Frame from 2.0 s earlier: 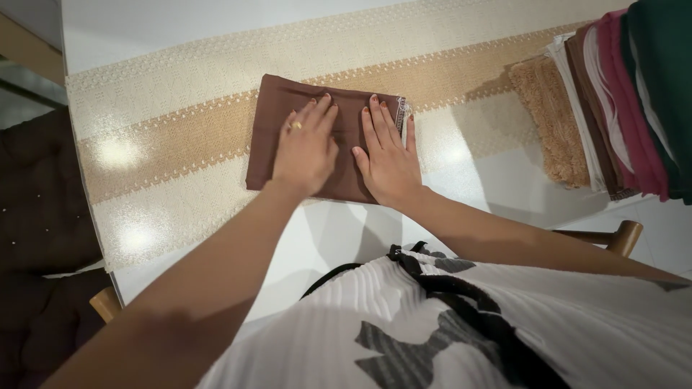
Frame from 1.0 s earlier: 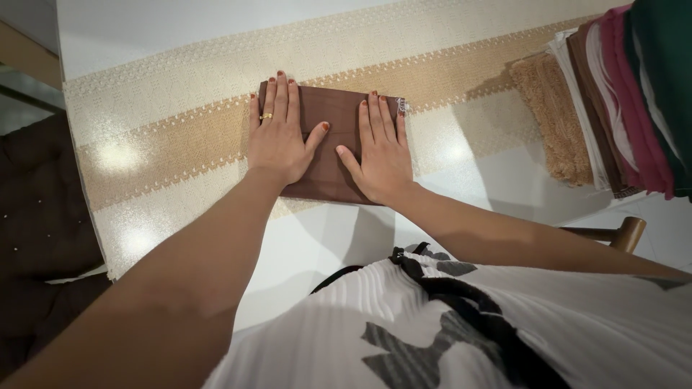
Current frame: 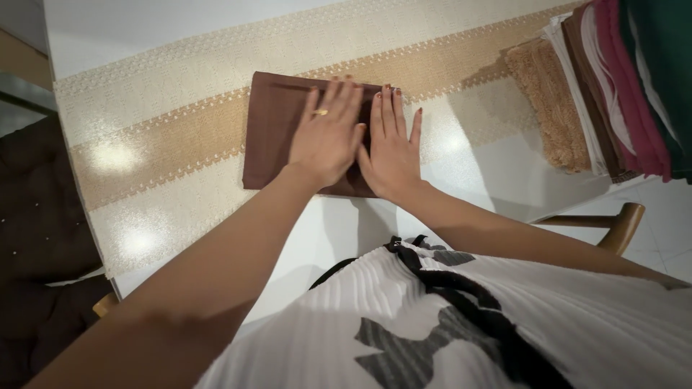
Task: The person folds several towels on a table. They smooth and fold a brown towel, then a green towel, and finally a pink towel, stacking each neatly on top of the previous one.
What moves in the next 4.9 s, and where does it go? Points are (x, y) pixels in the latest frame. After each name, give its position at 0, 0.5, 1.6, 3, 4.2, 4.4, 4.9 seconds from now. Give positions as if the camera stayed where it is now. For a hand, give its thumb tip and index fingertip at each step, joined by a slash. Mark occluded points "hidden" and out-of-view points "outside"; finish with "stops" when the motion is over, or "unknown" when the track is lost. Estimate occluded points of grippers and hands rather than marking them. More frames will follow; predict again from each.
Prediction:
folded brown towel: (319, 135) (325, 136) (325, 134) (328, 134) (325, 136) (325, 138) (330, 127)
left hand: (360, 127)/(355, 86) (309, 86)/(318, 80) (276, 83)/(269, 79) (322, 99)/(327, 83) (270, 78)/(269, 72) (266, 80)/(265, 76) (316, 124)/(292, 85)
right hand: (355, 141)/(380, 95) (393, 95)/(398, 84) (393, 92)/(398, 88) (362, 111)/(364, 91) (348, 138)/(358, 94) (347, 139)/(358, 95) (344, 143)/(360, 100)

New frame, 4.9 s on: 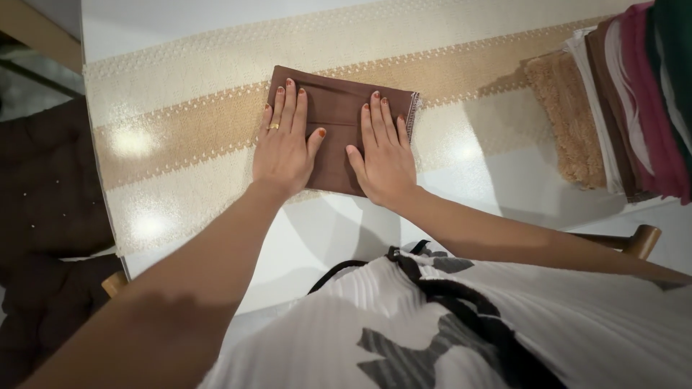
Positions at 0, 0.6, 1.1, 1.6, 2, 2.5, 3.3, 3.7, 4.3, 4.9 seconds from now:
folded brown towel: (337, 132) (339, 132) (319, 124) (275, 93) (249, 84) (237, 80) (235, 98) stops
plain folded green towel: (679, 59) (679, 59) (679, 59) (679, 59) (679, 59) (679, 59) (679, 59) outside outside outside
stack of pink, white, brown and tan towels: (625, 112) (625, 112) (625, 112) (625, 112) (625, 112) (625, 112) (625, 112) (637, 133) (643, 139) (639, 109)
left hand: (324, 129)/(302, 90) (305, 112)/(297, 80) (280, 99)/(268, 91) (264, 127)/(244, 91) (251, 121)/(216, 91) (247, 113)/(196, 91) (507, 94)/(499, 83) (541, 86)/(540, 65) (558, 87)/(552, 87) (536, 69)/(538, 65)
right hand: (350, 150)/(368, 108) (362, 142)/(377, 105) (373, 124)/(386, 83) (288, 137)/(295, 92) (271, 120)/(268, 71) (267, 103)/(268, 62) (557, 106)/(544, 108) (682, 208)/(657, 204) (667, 206)/(644, 196) (632, 174)/(606, 162)

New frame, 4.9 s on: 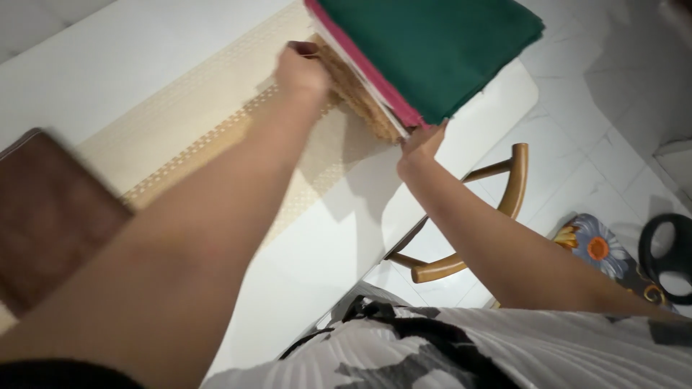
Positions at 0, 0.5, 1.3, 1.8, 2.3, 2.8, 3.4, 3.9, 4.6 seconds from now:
plain folded green towel: (432, 43) (393, 33) (242, 93) (61, 203) outside outside outside outside outside
stack of pink, white, brown and tan towels: (368, 80) (238, 141) stops
left hand: (309, 58)/(311, 52) (355, 44)/(343, 75) (133, 97)/(188, 82) outside outside outside outside outside outside
right hand: (445, 110)/(428, 104) (357, 138)/(347, 140) (243, 53)/(210, 53) (35, 141)/outside outside/(5, 211) outside (61, 201)/(99, 178) (22, 218)/outside (18, 235)/outside

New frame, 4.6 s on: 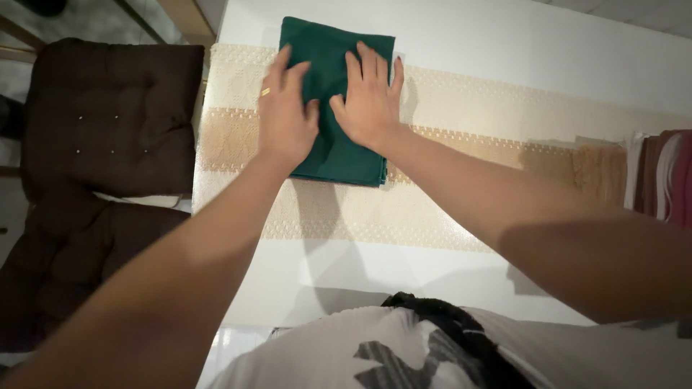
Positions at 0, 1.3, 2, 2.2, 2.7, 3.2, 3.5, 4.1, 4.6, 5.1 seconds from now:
plain folded green towel: (334, 104) (334, 104) (334, 104) (334, 104) (334, 104) (334, 104) (334, 104) (342, 97) (354, 118) (354, 118)
left hand: (311, 104)/(305, 67) (326, 101)/(312, 61) (328, 117)/(307, 78) (326, 116)/(304, 76) (343, 79)/(340, 35) (349, 75)/(327, 30) (352, 79)/(328, 34) (291, 135)/(277, 132) (321, 142)/(306, 105) (439, 155)/(461, 123)
right hand: (344, 103)/(355, 60) (332, 99)/(357, 59) (341, 135)/(355, 90) (352, 129)/(378, 89) (352, 103)/(376, 61) (357, 91)/(371, 51) (355, 94)/(379, 47) (374, 140)/(396, 136) (354, 155)/(368, 113) (460, 143)/(455, 128)

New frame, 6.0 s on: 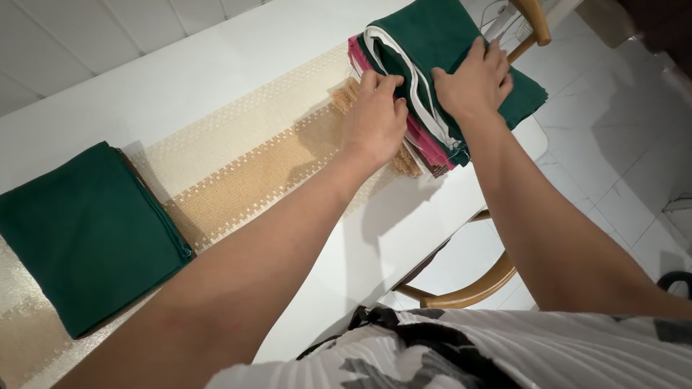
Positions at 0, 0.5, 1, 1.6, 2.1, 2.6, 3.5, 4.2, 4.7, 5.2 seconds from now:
bundle of folded green and white towels: (454, 73) (442, 70) (433, 80) (276, 148) (86, 162) (99, 170) (96, 174) (126, 171) (107, 182) (112, 188)
left hand: (401, 101)/(399, 81) (391, 106)/(380, 98) (379, 84)/(366, 104) (236, 143)/(264, 147) (32, 190)/(47, 172) (36, 190)/(26, 194) outside outside (47, 264)/(45, 289) (43, 297)/outside
right hand: (433, 73)/(486, 33) (461, 46)/(486, 45) (466, 20)/(441, 22) (295, 107)/(283, 116) (102, 127)/(110, 139) (123, 132)/(143, 143) (89, 151)/(81, 94) (48, 172)/(57, 102) (29, 192)/outside (33, 191)/outside

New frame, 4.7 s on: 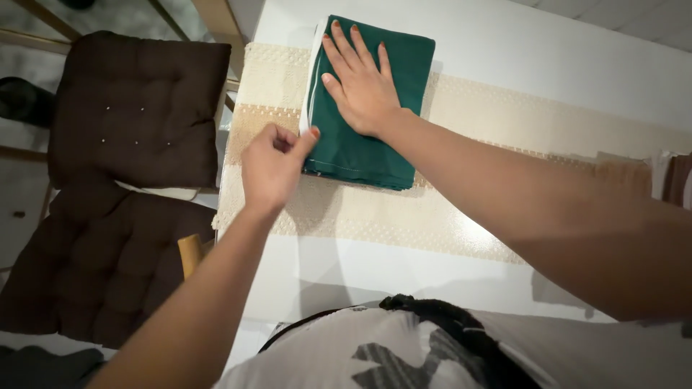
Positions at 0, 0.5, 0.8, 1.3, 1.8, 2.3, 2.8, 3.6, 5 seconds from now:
bundle of folded green and white towels: (367, 103) (362, 108) (362, 108) (362, 108) (356, 104) (363, 110) (363, 110) (400, 132) (399, 158)
left hand: (313, 135)/(293, 149) (288, 154)/(279, 113) (354, 130)/(340, 90) (377, 93)/(356, 45) (408, 131)/(408, 81) (382, 112)/(386, 77) (358, 83)/(343, 36) (354, 141)/(337, 146) (334, 147)/(314, 149)
right hand: (327, 78)/(324, 37) (339, 80)/(343, 37) (357, 137)/(387, 97) (373, 137)/(393, 94) (412, 48)/(414, 57) (423, 44)/(440, 26) (367, 90)/(386, 50) (431, 122)/(439, 113) (460, 155)/(489, 140)

